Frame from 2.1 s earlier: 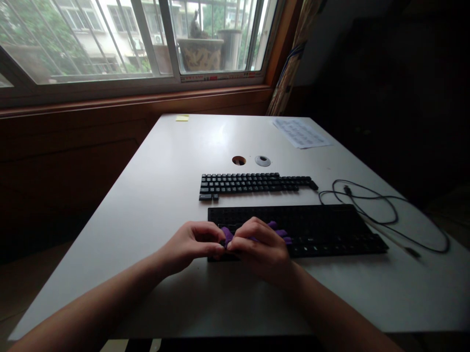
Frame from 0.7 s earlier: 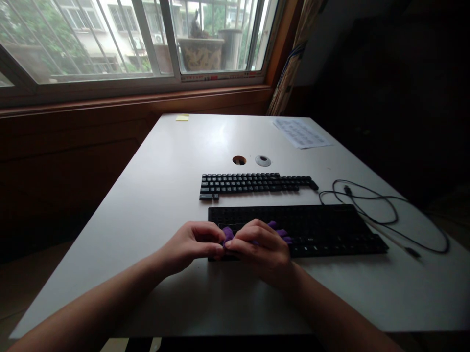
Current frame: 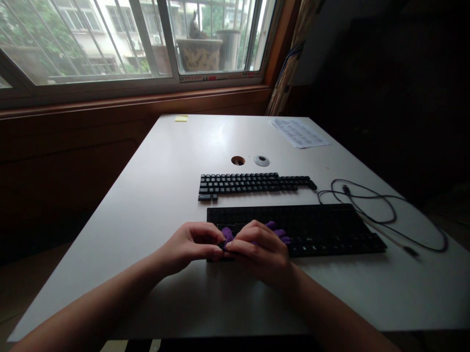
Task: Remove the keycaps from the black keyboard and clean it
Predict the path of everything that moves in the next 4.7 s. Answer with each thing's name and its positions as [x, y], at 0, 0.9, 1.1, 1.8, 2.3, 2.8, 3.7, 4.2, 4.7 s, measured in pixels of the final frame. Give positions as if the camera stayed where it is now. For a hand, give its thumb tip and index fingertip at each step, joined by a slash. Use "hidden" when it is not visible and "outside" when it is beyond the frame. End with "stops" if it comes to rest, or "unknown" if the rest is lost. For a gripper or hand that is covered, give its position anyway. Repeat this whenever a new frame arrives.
purple cleaning cloth: [270, 230] [272, 230] [272, 230] [272, 231] [272, 230] [271, 230] [273, 230] [310, 204] [329, 213]
small black keycap: [223, 245] [224, 245] [222, 245] [223, 247] [221, 242] [220, 242] [218, 235] [214, 224] [216, 220]
left hand: [222, 254]/[223, 248] [222, 254]/[223, 246] [222, 254]/[222, 247] [221, 255]/[223, 246] [220, 251]/[217, 240] [220, 252]/[215, 241] [217, 243]/[212, 234] [215, 231]/[215, 224] [215, 226]/[220, 222]
right hand: [232, 254]/[226, 247] [231, 254]/[227, 247] [231, 254]/[226, 246] [232, 254]/[230, 249] [232, 248]/[225, 241] [232, 250]/[225, 248] [235, 248]/[225, 245] [346, 194]/[352, 187] unknown

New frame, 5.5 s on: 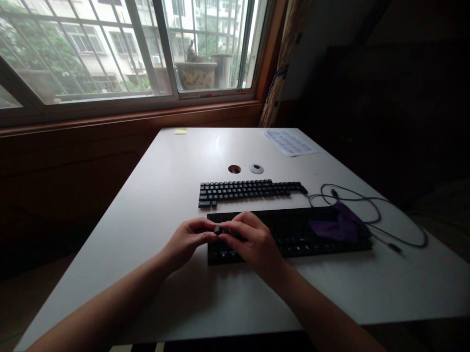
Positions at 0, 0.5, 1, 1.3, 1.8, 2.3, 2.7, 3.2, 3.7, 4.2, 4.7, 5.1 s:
small black keycap: [217, 230] [222, 231] [221, 232] [221, 233] [220, 235] [219, 236] [219, 236] [222, 227] [223, 203] [223, 205] hidden hidden
left hand: [218, 236]/[218, 229] [218, 231]/[221, 231] [219, 233]/[220, 226] [219, 234]/[219, 223] [219, 237]/[220, 225] [218, 240]/[220, 223] [217, 239]/[219, 221] [213, 226]/[215, 218] [189, 203]/[190, 200] [191, 207]/[193, 203] [196, 214]/[198, 206] [197, 216]/[198, 207]
right hand: [225, 235]/[220, 226] [226, 235]/[222, 229] [225, 237]/[221, 230] [225, 238]/[221, 232] [225, 241]/[218, 234] [225, 240]/[217, 236] [226, 240]/[216, 235] [229, 228]/[221, 223] [226, 206]/[225, 205] [225, 208]/[222, 205] [219, 209]/[215, 202] [214, 211]/[209, 202]

